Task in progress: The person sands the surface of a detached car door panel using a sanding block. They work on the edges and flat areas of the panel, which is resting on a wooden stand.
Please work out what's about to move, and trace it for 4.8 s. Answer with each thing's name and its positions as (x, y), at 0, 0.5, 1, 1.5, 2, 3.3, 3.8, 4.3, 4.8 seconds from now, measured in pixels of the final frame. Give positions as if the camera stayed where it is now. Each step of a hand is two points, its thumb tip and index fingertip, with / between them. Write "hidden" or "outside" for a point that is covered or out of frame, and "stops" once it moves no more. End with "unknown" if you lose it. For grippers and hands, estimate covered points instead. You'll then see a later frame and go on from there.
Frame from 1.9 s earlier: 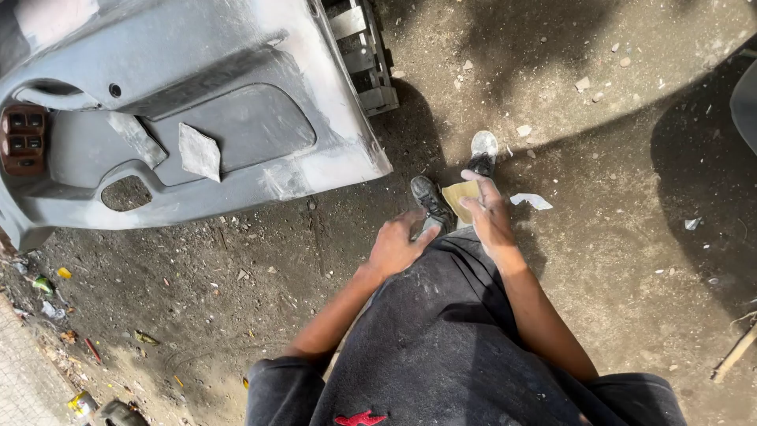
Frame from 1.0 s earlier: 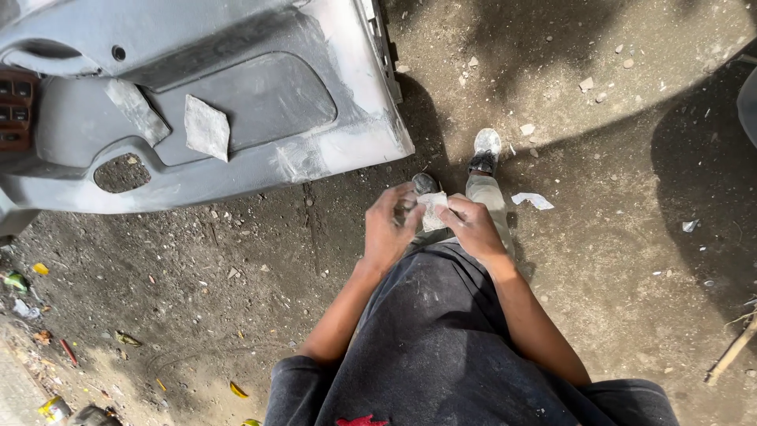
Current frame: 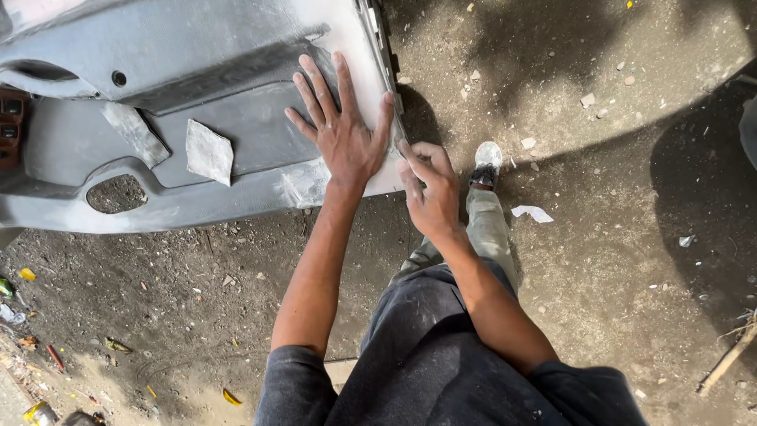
small folded piece of sandpaper: (405, 156) (405, 166) (401, 165) (427, 192) (411, 188) (417, 161) (462, 185) (451, 182) (441, 173)
right hand: (408, 175)/(406, 161) (412, 186)/(412, 166) (411, 190)/(411, 169) (432, 202)/(434, 189) (409, 203)/(410, 180) (427, 183)/(425, 175) (457, 193)/(455, 188) (457, 182)/(450, 178) (439, 176)/(432, 161)

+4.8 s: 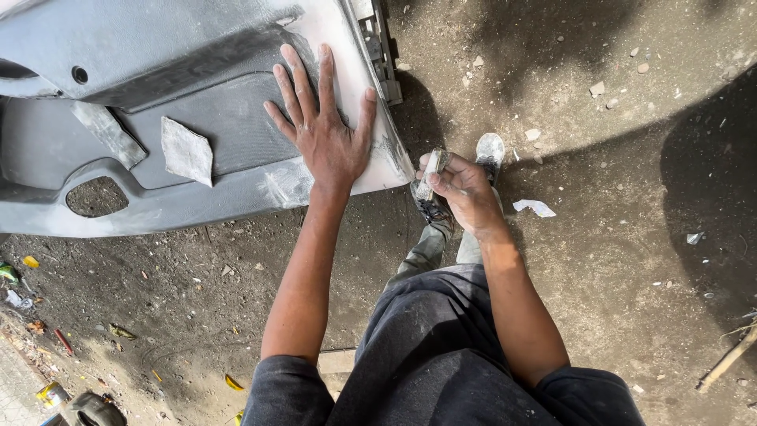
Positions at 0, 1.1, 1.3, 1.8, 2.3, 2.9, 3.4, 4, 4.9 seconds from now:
small folded piece of sandpaper: (432, 174) (437, 160) (437, 182) (447, 160) (445, 157) (421, 175) (422, 171) (422, 172) (413, 180)
left hand: (372, 96)/(325, 54) (420, 168)/(431, 142) (430, 186)/(433, 175) (434, 176)/(444, 166) (436, 145)/(434, 128) (353, 80)/(285, 36) (356, 82)/(299, 39) stops
right hand: (429, 178)/(422, 161) (433, 174)/(422, 135) (436, 185)/(419, 170) (442, 173)/(436, 163) (442, 167)/(440, 165) (422, 173)/(417, 172) (424, 172)/(419, 174) (422, 191)/(419, 166) (425, 194)/(419, 163)

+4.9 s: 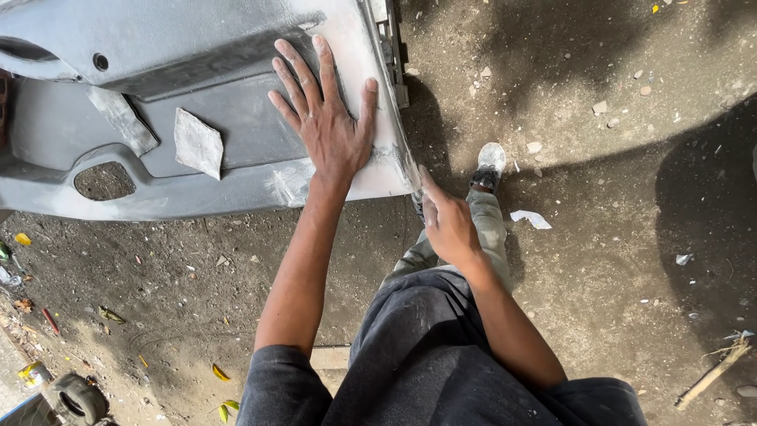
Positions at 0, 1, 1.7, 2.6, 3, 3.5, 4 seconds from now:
small folded piece of sandpaper: (418, 186) (425, 173) (463, 204) (471, 194) (445, 178) (419, 169) (415, 157)
left hand: (372, 87)/(319, 43) (399, 132)/(356, 81) (406, 145)/(362, 103) (420, 183)/(384, 155) (379, 207)/(350, 205) (355, 182)/(370, 163) (347, 174)/(362, 157)
right hand: (427, 200)/(424, 170) (429, 193)/(430, 211) (472, 214)/(471, 222) (478, 201)/(469, 191) (449, 188)/(438, 195) (419, 180)/(412, 167) (422, 184)/(412, 175)

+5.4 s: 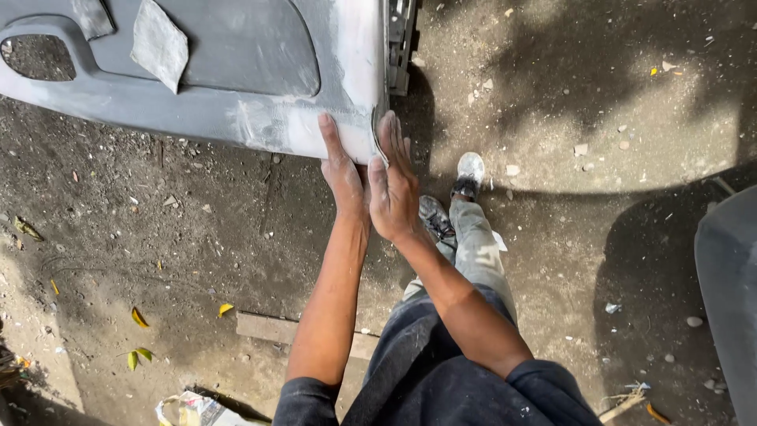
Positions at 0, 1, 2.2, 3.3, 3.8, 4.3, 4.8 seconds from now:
small folded piece of sandpaper: (380, 140) (404, 169) (385, 159) (422, 187) (433, 185) (411, 185) (409, 196)
left hand: (323, 124)/(354, 121) (324, 127)/(353, 128) (326, 133)/(355, 132) (327, 132)/(342, 128) (326, 132)/(341, 126) (390, 190)/(391, 183) (397, 199)/(400, 189)
right hand: (381, 164)/(390, 123) (395, 170)/(391, 168) (380, 151)/(381, 130) (417, 164)/(421, 168) (437, 165)/(430, 157) (425, 180)/(426, 186) (411, 199)/(411, 179)

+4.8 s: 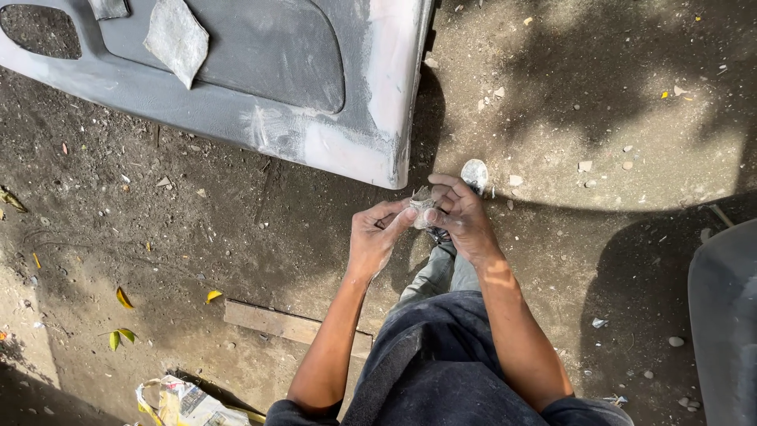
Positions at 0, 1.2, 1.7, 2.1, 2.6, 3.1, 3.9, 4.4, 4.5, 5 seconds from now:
small folded piece of sandpaper: (422, 211) (419, 193) (422, 194) (419, 178) (424, 194) (422, 190) (424, 176) (425, 223) (435, 205) (423, 180)
left hand: (410, 214)/(413, 202) (356, 157)/(366, 144) (362, 162)/(365, 149) (356, 153)/(365, 141) stops
right hand: (425, 215)/(426, 193) (416, 178)/(414, 179) (413, 170)/(414, 167) (411, 174)/(416, 173) (416, 192)/(421, 179) (411, 176)/(415, 170) (411, 160)/(412, 158) (422, 212)/(424, 208) (427, 201)/(428, 196) (413, 183)/(414, 179)

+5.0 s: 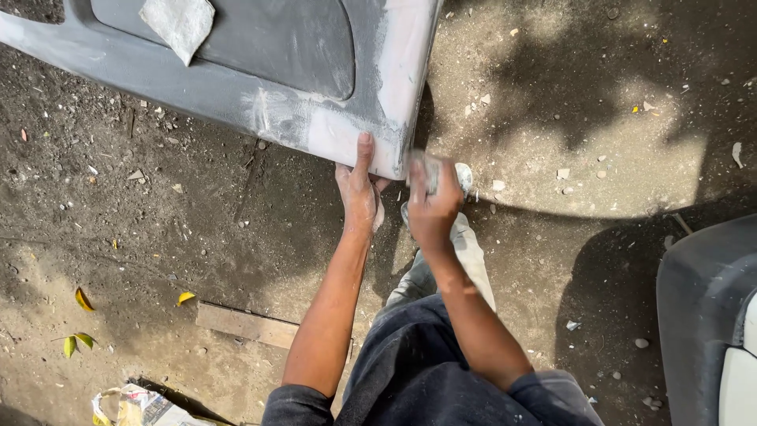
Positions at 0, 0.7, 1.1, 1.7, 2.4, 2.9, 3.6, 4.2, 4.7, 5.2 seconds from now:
small folded piece of sandpaper: (426, 172) (423, 174) (426, 171) (446, 217) (444, 198) (402, 182) (409, 147) (421, 166) (436, 131) (405, 165)
left hand: (364, 140)/(369, 136) (363, 138)/(367, 133) (361, 139)/(369, 132) (364, 138)/(358, 131) (439, 210)/(440, 184) (425, 166)/(385, 190) (424, 125)/(408, 177) (412, 157)/(410, 179) (431, 130)/(426, 148) (388, 145)/(397, 177)
right hand: (417, 173)/(417, 170) (414, 177)/(414, 172) (415, 170)/(414, 166) (443, 203)/(458, 208) (436, 194)/(455, 178) (344, 202)/(338, 167) (345, 183)/(333, 154) (339, 183)/(325, 158) (345, 183)/(332, 153) (340, 170)/(330, 135)

